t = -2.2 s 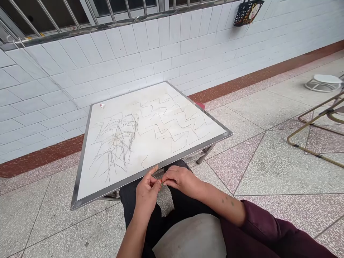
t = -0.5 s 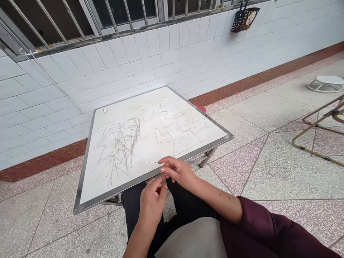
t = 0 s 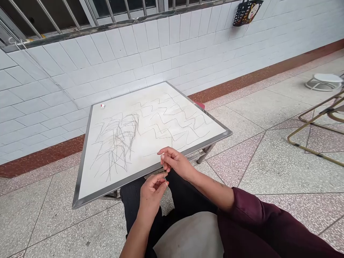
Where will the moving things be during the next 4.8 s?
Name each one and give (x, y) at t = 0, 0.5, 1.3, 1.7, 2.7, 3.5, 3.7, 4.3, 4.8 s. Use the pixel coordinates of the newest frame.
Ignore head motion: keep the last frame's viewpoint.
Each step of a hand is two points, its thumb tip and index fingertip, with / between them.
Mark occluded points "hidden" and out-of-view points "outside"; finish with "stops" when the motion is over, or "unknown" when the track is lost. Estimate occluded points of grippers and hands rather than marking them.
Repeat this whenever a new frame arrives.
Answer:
thin bent wire: (165, 171) (165, 175) (167, 169) (167, 170) (149, 174) (144, 175) (145, 177) (144, 172) (153, 166)
left hand: (168, 182)/(168, 174) (167, 180)/(165, 170) (165, 189)/(164, 177) (164, 187)/(164, 178) (136, 175)/(125, 165) (138, 178)/(123, 168) (142, 176)/(130, 166) (138, 176)/(138, 167) (147, 168)/(144, 156)
right hand: (161, 156)/(158, 155) (161, 156)/(159, 154) (168, 153)/(166, 156) (168, 155)/(167, 157) (161, 173)/(164, 170) (157, 174)/(156, 165) (146, 179)/(139, 174) (148, 173)/(145, 174) (153, 165)/(155, 166)

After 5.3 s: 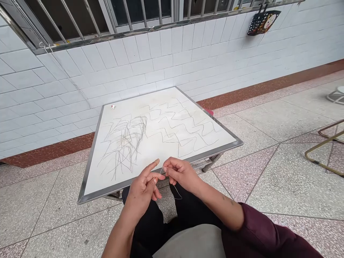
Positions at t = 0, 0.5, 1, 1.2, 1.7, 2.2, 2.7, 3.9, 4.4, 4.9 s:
thin bent wire: (171, 181) (169, 182) (166, 180) (166, 178) (173, 172) (174, 171) (169, 177) (165, 182) (165, 183) (159, 180)
left hand: (158, 177)/(158, 161) (156, 178)/(157, 160) (153, 176)/(155, 158) (153, 174)/(155, 159) (165, 191)/(164, 185) (165, 190)/(157, 175) (170, 193)/(164, 178) (166, 187)/(161, 174) (156, 182)/(155, 174) (151, 177)/(146, 168)
right hand: (165, 171)/(164, 171) (164, 173)/(160, 172) (164, 174)/(160, 174) (164, 173)/(161, 174) (172, 162)/(169, 160) (174, 160)/(172, 160) (168, 165)/(167, 165) (163, 172)/(161, 169) (165, 170)/(165, 173) (161, 179)/(161, 183)

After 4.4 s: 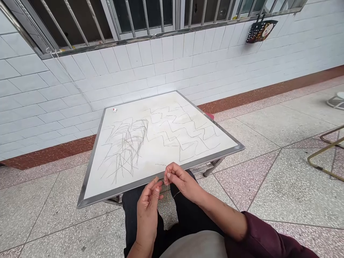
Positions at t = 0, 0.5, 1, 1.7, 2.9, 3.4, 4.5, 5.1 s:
thin bent wire: (167, 188) (161, 185) (159, 186) (156, 190) (164, 190) (161, 191) stops
left hand: (158, 186)/(157, 178) (153, 181)/(148, 172) (157, 187)/(152, 174) (154, 186)/(149, 174) (150, 194)/(151, 180) (155, 188)/(152, 175) (160, 189)/(153, 173) (161, 187)/(153, 171)
right hand: (167, 174)/(167, 177) (163, 183)/(163, 188) (162, 185)/(160, 189) (160, 194)/(159, 194) (177, 187)/(175, 189) (166, 191)/(162, 191) (167, 189)/(165, 195) (167, 190)/(163, 191)

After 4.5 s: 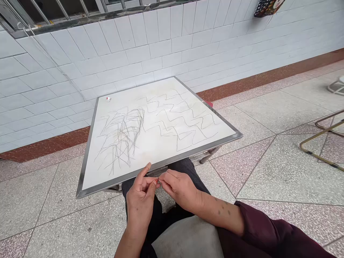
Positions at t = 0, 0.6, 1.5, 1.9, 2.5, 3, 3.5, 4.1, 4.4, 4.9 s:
thin bent wire: (158, 180) (158, 179) (154, 176) (148, 160) (151, 178) (152, 181) (152, 184) (151, 186) (154, 188) (156, 187)
left hand: (157, 180)/(149, 165) (157, 179)/(149, 163) (148, 171)/(143, 159) (121, 175)/(118, 169) (141, 170)/(139, 165) (143, 175)/(142, 169) (144, 178)/(142, 171) (145, 180)/(142, 173) (146, 181)/(144, 172) (145, 184)/(146, 175)
right hand: (163, 180)/(161, 185) (163, 181)/(159, 182) (166, 178)/(162, 181) (166, 170)/(166, 176) (156, 182)/(153, 183) (156, 182)/(153, 184) (154, 186)/(157, 186) (156, 190)/(156, 193) (158, 191)/(156, 192) (158, 192)/(159, 191)

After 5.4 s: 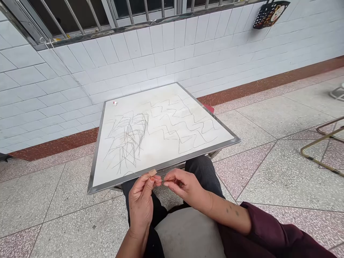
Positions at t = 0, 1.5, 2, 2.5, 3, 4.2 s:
thin bent wire: (162, 181) (162, 185) (162, 189) (164, 186) (165, 181) (162, 175)
left hand: (153, 178)/(154, 172) (154, 179)/(152, 171) (159, 182)/(159, 171) (156, 179)/(156, 170) (154, 178)/(154, 167) (165, 181)/(157, 165)
right hand: (166, 184)/(165, 184) (164, 186)/(165, 188) (171, 193)/(166, 202) (169, 187)/(169, 171) (166, 181)/(170, 163) (170, 173)/(167, 165)

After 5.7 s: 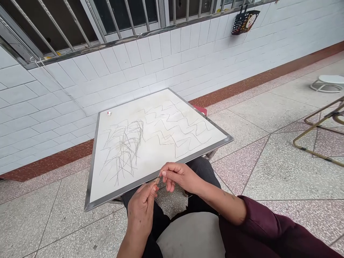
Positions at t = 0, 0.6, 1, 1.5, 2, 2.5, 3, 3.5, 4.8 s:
thin bent wire: (160, 177) (161, 173) (164, 180) (161, 175) (160, 150) (163, 149) (162, 149) (164, 153) (157, 150)
left hand: (155, 188)/(159, 180) (167, 197)/(163, 182) (173, 197)/(174, 191) (171, 183)/(170, 178) (166, 159)/(160, 158) (166, 155)/(161, 157) (163, 155)/(159, 157) (164, 157)/(161, 158) (150, 156)/(153, 150)
right hand: (162, 173)/(162, 179) (165, 168)/(163, 172) (163, 169)/(164, 175) (169, 162)/(167, 156) (189, 176)/(186, 177) (191, 176)/(186, 177) (190, 177)/(186, 178) (171, 154)/(168, 153) (155, 159)/(152, 163)

